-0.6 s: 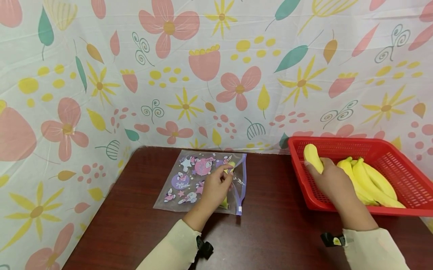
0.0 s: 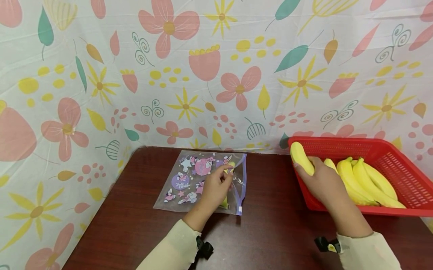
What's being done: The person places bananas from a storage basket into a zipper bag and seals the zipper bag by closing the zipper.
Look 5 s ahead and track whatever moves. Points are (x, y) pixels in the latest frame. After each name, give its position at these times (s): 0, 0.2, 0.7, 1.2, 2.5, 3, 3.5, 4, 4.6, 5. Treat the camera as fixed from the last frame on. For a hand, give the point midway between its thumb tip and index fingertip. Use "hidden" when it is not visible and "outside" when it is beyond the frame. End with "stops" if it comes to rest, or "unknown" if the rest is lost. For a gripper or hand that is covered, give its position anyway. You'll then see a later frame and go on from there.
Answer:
yellow banana: (303, 160) (298, 161) (287, 167) (281, 170) (259, 187) (254, 187) (250, 186) (247, 186) (243, 185) (241, 185)
right hand: (309, 162) (304, 163) (293, 169) (288, 173) (267, 192) (261, 193) (257, 192) (254, 191) (250, 190) (248, 189)

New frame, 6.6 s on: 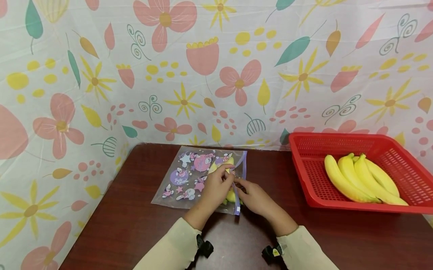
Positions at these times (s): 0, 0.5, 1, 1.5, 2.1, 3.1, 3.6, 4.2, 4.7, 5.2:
yellow banana: (216, 171) (211, 173) (209, 173) stops
right hand: (240, 184) (239, 187) (239, 184) (239, 183) (241, 183) (249, 177) (257, 173) (274, 171) (294, 168) (309, 168)

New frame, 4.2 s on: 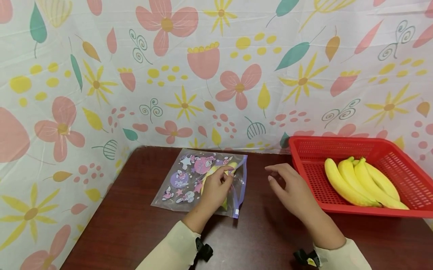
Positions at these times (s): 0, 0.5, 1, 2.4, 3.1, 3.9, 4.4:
right hand: (275, 174) (294, 171) (309, 171) (335, 175) (341, 178) unknown

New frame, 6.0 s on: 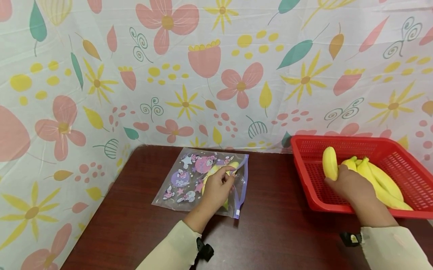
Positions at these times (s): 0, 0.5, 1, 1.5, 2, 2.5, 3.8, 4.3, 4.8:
yellow banana: (332, 172) (335, 166) (336, 160) (331, 156) (322, 156) (308, 157) (275, 173) (265, 181) (257, 187)
right hand: (339, 180) (340, 176) (340, 171) (340, 157) (329, 156) (316, 158) (283, 175) (275, 183) (266, 188)

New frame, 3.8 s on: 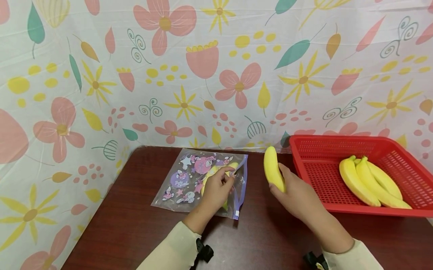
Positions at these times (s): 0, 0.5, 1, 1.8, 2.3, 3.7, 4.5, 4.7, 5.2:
yellow banana: (274, 173) (264, 181) (257, 187) (247, 190) (244, 190) (239, 189) (233, 191) (232, 191) (215, 181)
right hand: (282, 175) (274, 183) (265, 188) (255, 190) (250, 188) (245, 184) (243, 185) (242, 186) (239, 189)

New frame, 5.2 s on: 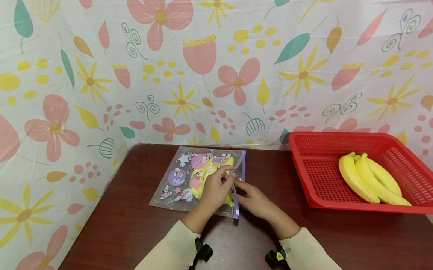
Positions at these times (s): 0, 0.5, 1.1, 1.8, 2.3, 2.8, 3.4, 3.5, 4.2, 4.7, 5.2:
yellow banana: (214, 178) (208, 179) (206, 179) stops
right hand: (237, 187) (239, 188) (241, 188) (241, 190) (241, 191) (245, 188) (254, 178) (257, 176) (279, 160) (296, 158) (314, 161)

